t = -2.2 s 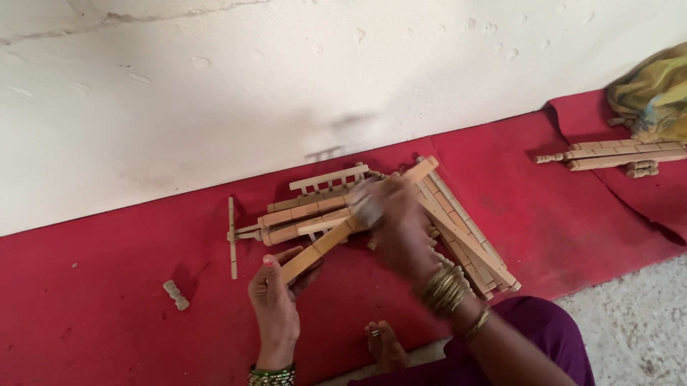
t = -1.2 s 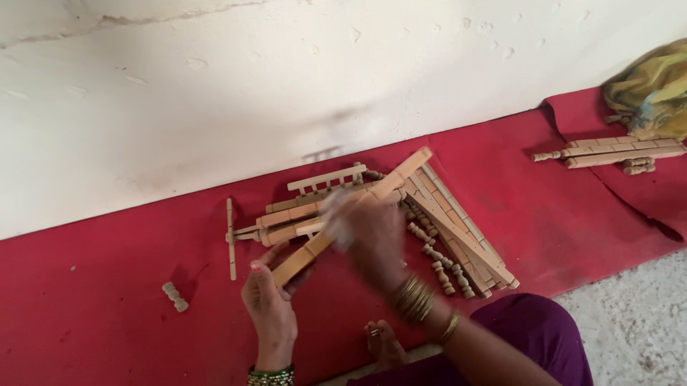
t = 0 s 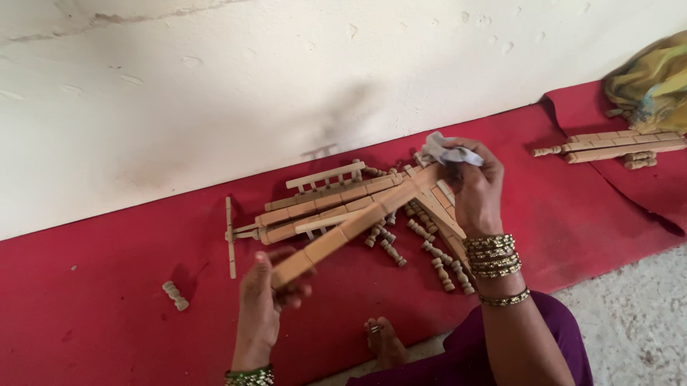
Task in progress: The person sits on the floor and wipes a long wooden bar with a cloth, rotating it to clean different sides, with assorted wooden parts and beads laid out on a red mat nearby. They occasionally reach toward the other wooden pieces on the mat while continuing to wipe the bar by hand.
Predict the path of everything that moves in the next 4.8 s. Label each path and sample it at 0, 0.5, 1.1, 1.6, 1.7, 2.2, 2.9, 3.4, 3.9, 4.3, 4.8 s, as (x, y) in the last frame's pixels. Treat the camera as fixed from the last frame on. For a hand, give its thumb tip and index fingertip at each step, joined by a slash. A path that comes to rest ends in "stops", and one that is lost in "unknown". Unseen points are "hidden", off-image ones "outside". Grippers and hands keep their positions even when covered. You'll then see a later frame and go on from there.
long wooden bar: (357, 224) (342, 223) (338, 224) (326, 218) (330, 221) (335, 220) (339, 225) (319, 232) (334, 230) (324, 225) (333, 224)
grey-white wiping cloth: (449, 152) (404, 168) (406, 166) (324, 208) (379, 171) (270, 275) (420, 166) (417, 170) (275, 258) (395, 183) (299, 256)
left hand: (258, 256)/(290, 255) (253, 259)/(277, 256) (251, 262)/(279, 253) (245, 272)/(270, 257) (245, 270)/(270, 255) (252, 273)/(268, 257) (233, 255)/(261, 246) (226, 257)/(249, 245) (246, 256)/(265, 242) (228, 257)/(254, 244) (239, 261)/(259, 247)
right hand: (456, 155)/(446, 146) (399, 178)/(395, 163) (394, 167)/(397, 159) (342, 220)/(333, 207) (382, 180)/(377, 172) (292, 277)/(278, 262) (418, 168)/(416, 159) (417, 170)/(420, 171) (290, 285)/(284, 284) (394, 186)/(392, 178) (312, 259)/(305, 245)

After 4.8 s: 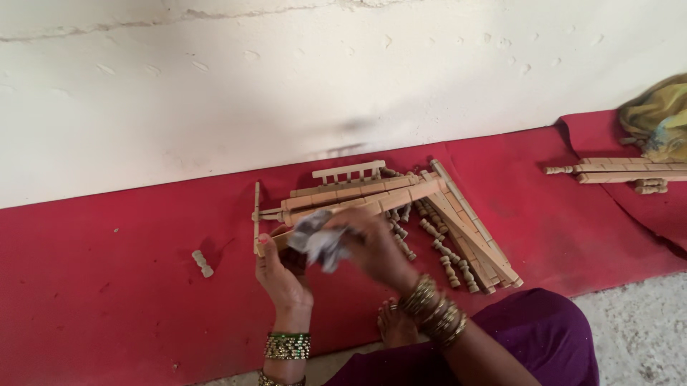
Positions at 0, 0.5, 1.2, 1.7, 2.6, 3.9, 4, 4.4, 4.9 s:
grey-white wiping cloth: (319, 238) (336, 222) (365, 215) (372, 202) (407, 179) (346, 219) (309, 249) (400, 192) (336, 235)
left hand: (263, 239)/(281, 230) (281, 235)/(300, 228) (281, 232)/(296, 223) (268, 239)/(292, 230) (285, 256)/(300, 244) (278, 249)/(305, 235) (276, 250)/(304, 237) (283, 251)/(311, 235) (279, 251)/(304, 236)
right hand: (330, 242)/(326, 228) (346, 228)/(339, 218) (376, 210)/(370, 205) (379, 200)/(382, 208) (408, 179)/(407, 170) (353, 220)/(348, 218) (325, 244)/(315, 242) (398, 188)/(401, 180) (351, 218)/(349, 212)

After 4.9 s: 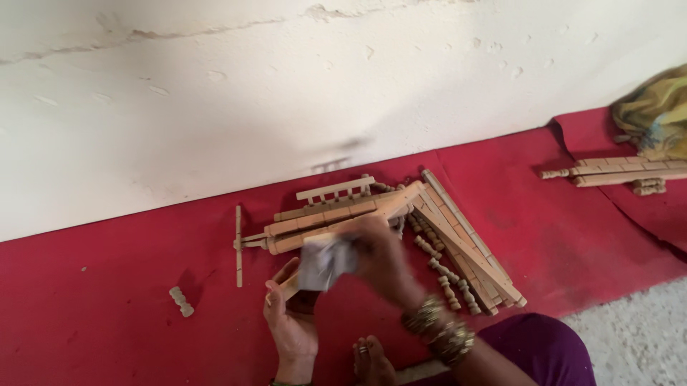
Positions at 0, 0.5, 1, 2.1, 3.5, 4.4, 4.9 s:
grey-white wiping cloth: (324, 263) (349, 234) (360, 241) (402, 193) (338, 220) (361, 222) (287, 289)
left hand: (263, 284)/(291, 261) (270, 284)/(298, 262) (264, 279)/(294, 260) (254, 276)/(288, 253) (238, 276)/(278, 256) (254, 283)/(291, 260) (262, 284)/(299, 260)
right hand: (339, 243)/(337, 238) (345, 243)/(340, 238) (356, 246)/(351, 222) (399, 191)/(394, 186) (365, 225)/(351, 207) (377, 230)/(379, 234) (313, 282)/(310, 276)

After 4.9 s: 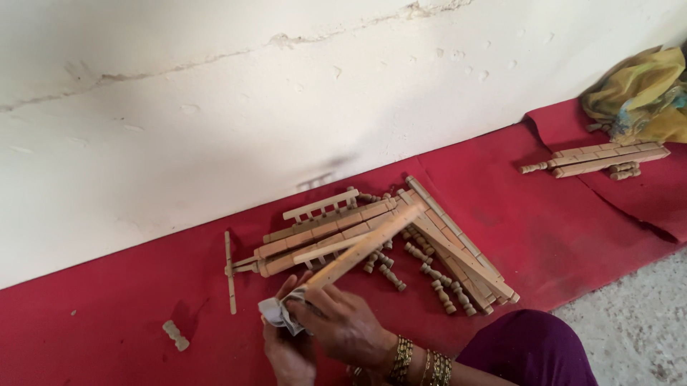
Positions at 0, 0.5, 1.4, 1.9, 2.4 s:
grey-white wiping cloth: (282, 311) (405, 204) (308, 281) (309, 288) (406, 203)
left hand: (257, 309)/(292, 280) (238, 303)/(278, 280) (263, 304)/(297, 283) (272, 304)/(303, 283) (258, 306)/(296, 284)
right hand: (308, 301)/(304, 295) (413, 204)/(407, 201) (339, 279)/(340, 278) (338, 286)/(305, 281) (413, 205)/(408, 203)

